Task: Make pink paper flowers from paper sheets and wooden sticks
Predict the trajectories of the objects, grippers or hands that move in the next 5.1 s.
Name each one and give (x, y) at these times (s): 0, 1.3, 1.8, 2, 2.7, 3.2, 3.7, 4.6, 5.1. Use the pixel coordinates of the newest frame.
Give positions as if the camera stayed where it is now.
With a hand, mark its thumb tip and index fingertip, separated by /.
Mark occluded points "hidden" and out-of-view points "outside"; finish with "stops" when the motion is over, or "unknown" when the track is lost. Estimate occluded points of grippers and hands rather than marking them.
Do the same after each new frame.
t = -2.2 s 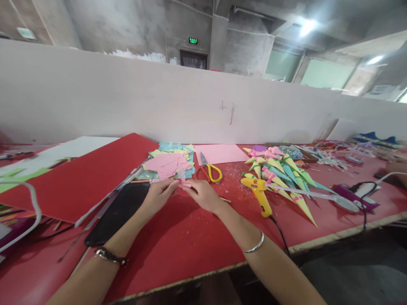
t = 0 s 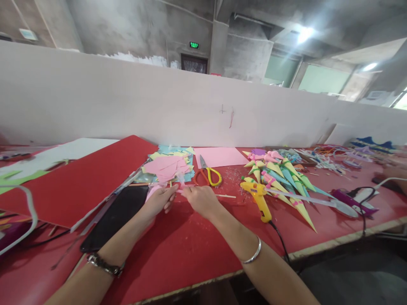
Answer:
thin wooden stick: (219, 195) (220, 201) (219, 202) (220, 199) (224, 202) (222, 201) (201, 172) (211, 170) (207, 173)
left hand: (180, 185)/(170, 200) (179, 186)/(171, 200) (180, 185)/(171, 201) (178, 185)/(171, 199) (175, 184)/(174, 187) (184, 189)/(182, 187) (176, 185)/(175, 184) (179, 190)/(180, 188) (179, 190)/(184, 184)
right hand: (183, 194)/(185, 192) (180, 194)/(188, 196) (180, 195)/(187, 196) (181, 192)/(185, 192) (194, 193)/(188, 181) (196, 193)/(186, 177) (207, 180)/(202, 178) (209, 181)/(207, 167) (183, 195)/(181, 186)

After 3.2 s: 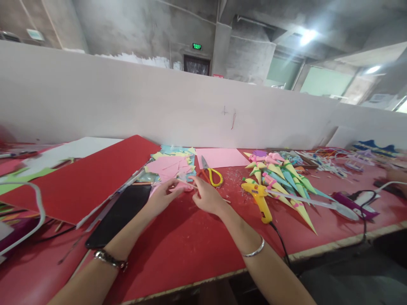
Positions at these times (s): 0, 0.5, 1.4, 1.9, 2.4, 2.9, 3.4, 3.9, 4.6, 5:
thin wooden stick: (225, 200) (203, 172) (213, 170) stops
left hand: (186, 188)/(184, 187) (178, 185)/(178, 183) (181, 189)/(181, 187) (181, 189)/(185, 183) (180, 188)/(185, 178) (179, 186)/(181, 187) (180, 187)/(182, 188) (183, 188)/(182, 190) (183, 189)/(184, 190) (180, 186)/(180, 189)
right hand: (197, 193)/(188, 177) (208, 180)/(204, 178) (210, 181)/(209, 167) (185, 194)/(183, 186) (184, 199)/(185, 185) (184, 197)/(187, 187) (186, 194)/(188, 184) (187, 191)/(188, 183) (194, 186)/(192, 185) (198, 184)/(197, 187)

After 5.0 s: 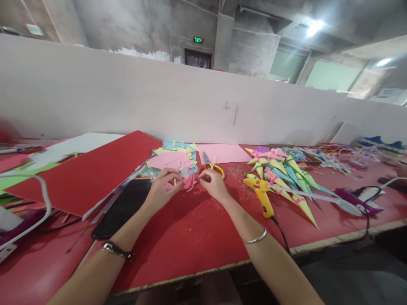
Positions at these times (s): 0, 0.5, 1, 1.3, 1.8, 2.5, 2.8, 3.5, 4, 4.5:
pink fringed paper piece: (188, 180) (190, 182) (191, 181) (187, 172) (192, 171) (192, 174) (192, 173) (194, 176) (189, 173) (190, 172)
pink fringed paper piece: (190, 186) (203, 190) stops
left hand: (181, 180)/(182, 183) (182, 181)/(183, 177) (186, 182)/(189, 183) (185, 176)/(187, 177) (192, 177)/(189, 178) (191, 178)/(189, 180) (191, 179)/(189, 179) (192, 182)/(190, 182) (182, 172)/(178, 169) (185, 175)/(182, 169)
right hand: (199, 179)/(199, 181) (203, 184)/(200, 186) (210, 180)/(201, 182) (204, 174)/(200, 176) (196, 177)/(200, 175) (197, 178)/(199, 174) (197, 179)/(197, 171) (203, 176)/(200, 175) (203, 178)/(200, 178) (200, 181)/(198, 181)

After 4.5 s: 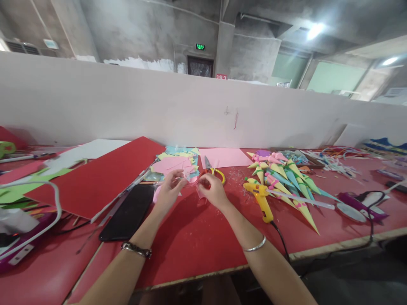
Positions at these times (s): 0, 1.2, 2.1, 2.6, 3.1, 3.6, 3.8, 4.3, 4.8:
pink fringed paper piece: (191, 177) (189, 183) (199, 204) (196, 204) (195, 211) (192, 218) (195, 217) (198, 218) (199, 217)
pink fringed paper piece: (201, 193) (203, 187) (205, 178) (203, 179) (204, 199) (208, 199) (207, 210) (204, 218) (205, 217)
left hand: (187, 180)/(184, 174) (184, 184)/(187, 177) (194, 200)/(205, 196) (192, 209)/(193, 198) (190, 206)/(195, 209) (189, 206)/(190, 207) (193, 224)/(188, 221) (193, 223)/(192, 225) (197, 227)/(195, 225)
right hand: (201, 185)/(199, 185) (202, 181)/(201, 183) (210, 178)/(209, 178) (209, 179)/(208, 179) (207, 193)/(204, 195) (214, 193)/(209, 194) (212, 201)/(208, 202) (209, 210)/(204, 211) (210, 211)/(205, 212)

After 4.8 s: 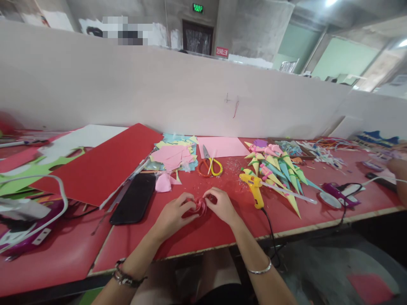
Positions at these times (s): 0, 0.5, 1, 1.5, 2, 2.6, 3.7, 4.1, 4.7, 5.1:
pink fringed paper piece: (198, 205) (195, 198) (189, 193) stops
yellow hot glue gun: (254, 186) (254, 186) (254, 186) (254, 183) (250, 179) (222, 190) (221, 188) (222, 186) stops
left hand: (196, 213)/(195, 212) (190, 205)/(192, 206) (183, 201)/(184, 203) (182, 200)/(183, 205) (182, 200)/(184, 205) (183, 201)/(184, 204) (181, 203)/(183, 206) (181, 201)/(183, 206) stops
right hand: (207, 199)/(204, 200) (211, 194)/(207, 195) (242, 200)/(241, 206) (255, 190)/(256, 184) (240, 188)/(249, 187) (221, 201)/(226, 196) (224, 200)/(225, 194) (226, 197)/(227, 192) (225, 196)/(225, 191) (225, 192)/(227, 186)

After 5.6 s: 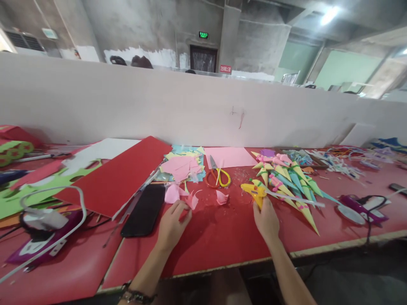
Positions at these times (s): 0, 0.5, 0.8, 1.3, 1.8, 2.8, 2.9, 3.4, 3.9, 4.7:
pink fringed paper piece: (192, 201) (192, 201) (193, 202) (194, 202) (195, 204) (195, 207) (194, 207) (202, 217) stops
pink fringed paper piece: (222, 198) (222, 198) (222, 198) (222, 198) (221, 195) (206, 212) (205, 213) (214, 215) (210, 218) (209, 220)
left hand: (188, 210)/(189, 214) (187, 212)/(188, 216) (188, 212)/(189, 217) (189, 213)/(189, 217) (189, 215)/(190, 218) (188, 217)/(189, 220) (187, 217)/(189, 221) (195, 223)/(195, 228) (200, 223)/(198, 229) (199, 222)/(200, 228)
right hand: (257, 202)/(259, 197) (255, 203)/(269, 198) (258, 204)/(260, 198) (253, 205)/(257, 204) (226, 199)/(227, 192) (216, 213)/(213, 203) (215, 211)/(212, 209) (222, 211)/(221, 214) (217, 217)/(214, 217) (215, 217)/(212, 220)

